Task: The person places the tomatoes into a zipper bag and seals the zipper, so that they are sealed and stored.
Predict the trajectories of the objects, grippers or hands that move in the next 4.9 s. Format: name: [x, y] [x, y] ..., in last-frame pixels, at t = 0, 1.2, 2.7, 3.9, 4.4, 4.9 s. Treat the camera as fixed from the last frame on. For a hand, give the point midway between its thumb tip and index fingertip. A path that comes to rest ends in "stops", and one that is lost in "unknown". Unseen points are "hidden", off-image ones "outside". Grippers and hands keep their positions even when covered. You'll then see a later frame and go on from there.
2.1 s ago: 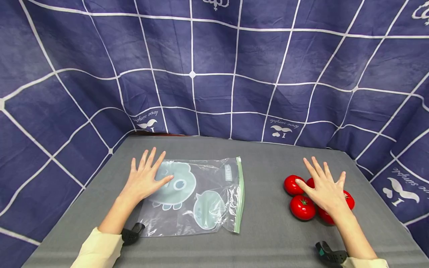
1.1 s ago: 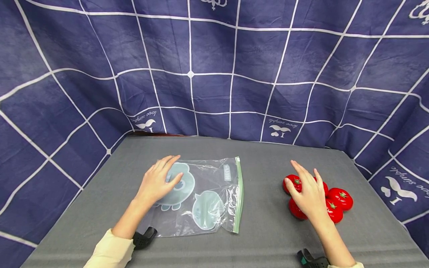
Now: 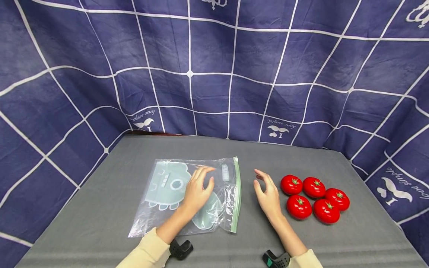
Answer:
left hand: [211, 176] [239, 187] [230, 193] [230, 197] stops
right hand: [254, 177] [237, 183] [234, 191] [236, 191] [235, 190] [246, 185]

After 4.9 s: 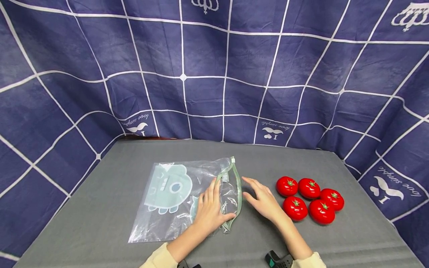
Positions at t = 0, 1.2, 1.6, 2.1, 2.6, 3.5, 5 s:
red tomato: [322, 212] [322, 212] [322, 212] [322, 212] [323, 211] [289, 188] [228, 182]
right hand: [242, 188] [328, 207] [323, 211] [321, 213] [322, 213] [287, 193] [222, 184]

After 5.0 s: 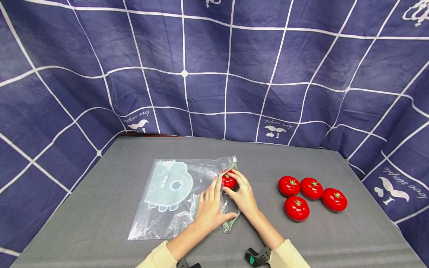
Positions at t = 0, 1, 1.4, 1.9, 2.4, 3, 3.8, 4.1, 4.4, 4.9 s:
red tomato: [334, 199] [334, 199] [334, 199] [334, 199] [334, 200] [333, 200] [333, 203] [333, 199] [331, 196] [312, 192]
right hand: [223, 183] [237, 187] [265, 192] [301, 201] [337, 194] [333, 197] [333, 200] [335, 198] [332, 196] [313, 195]

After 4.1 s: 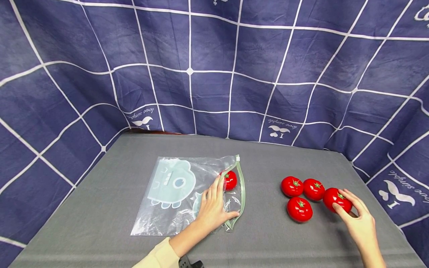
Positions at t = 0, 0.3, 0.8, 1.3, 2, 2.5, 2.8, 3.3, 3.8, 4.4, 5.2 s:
red tomato: [337, 201] [335, 198] [316, 193] [294, 185] [262, 173] [250, 172] [248, 176] [246, 178] [246, 178] [243, 178] [232, 182]
right hand: [339, 200] [336, 198] [317, 196] [294, 188] [259, 175] [245, 171] [242, 175] [243, 179] [245, 180] [241, 180] [235, 185]

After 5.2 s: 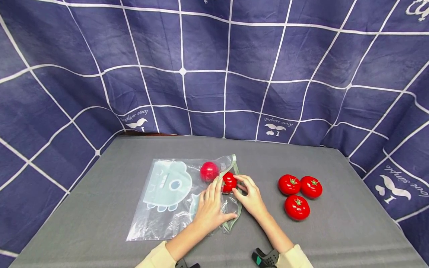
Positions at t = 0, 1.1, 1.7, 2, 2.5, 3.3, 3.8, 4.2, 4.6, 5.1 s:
red tomato: [311, 187] [311, 187] [311, 187] [311, 187] [311, 187] [311, 187] [310, 187] [311, 186] [310, 185] [306, 176]
left hand: [228, 200] [228, 199] [228, 200] [228, 199] [227, 198] [224, 193] [219, 191] [216, 190] stops
right hand: [231, 186] [232, 185] [247, 176] [269, 175] [307, 170] [324, 182] [316, 184] [314, 185] [314, 183] [310, 175]

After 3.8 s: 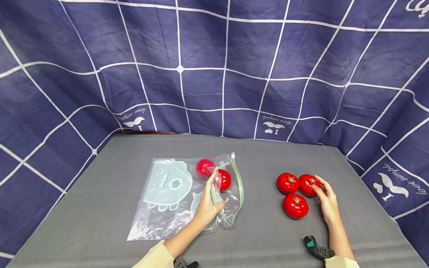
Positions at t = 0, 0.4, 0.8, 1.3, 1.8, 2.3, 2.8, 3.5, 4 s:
red tomato: [309, 185] [309, 184] [309, 183] [305, 175] [282, 173] [261, 177] [243, 186] [237, 185] [236, 183]
right hand: [315, 182] [313, 183] [312, 181] [309, 173] [284, 171] [261, 177] [242, 188] [233, 186] [233, 184]

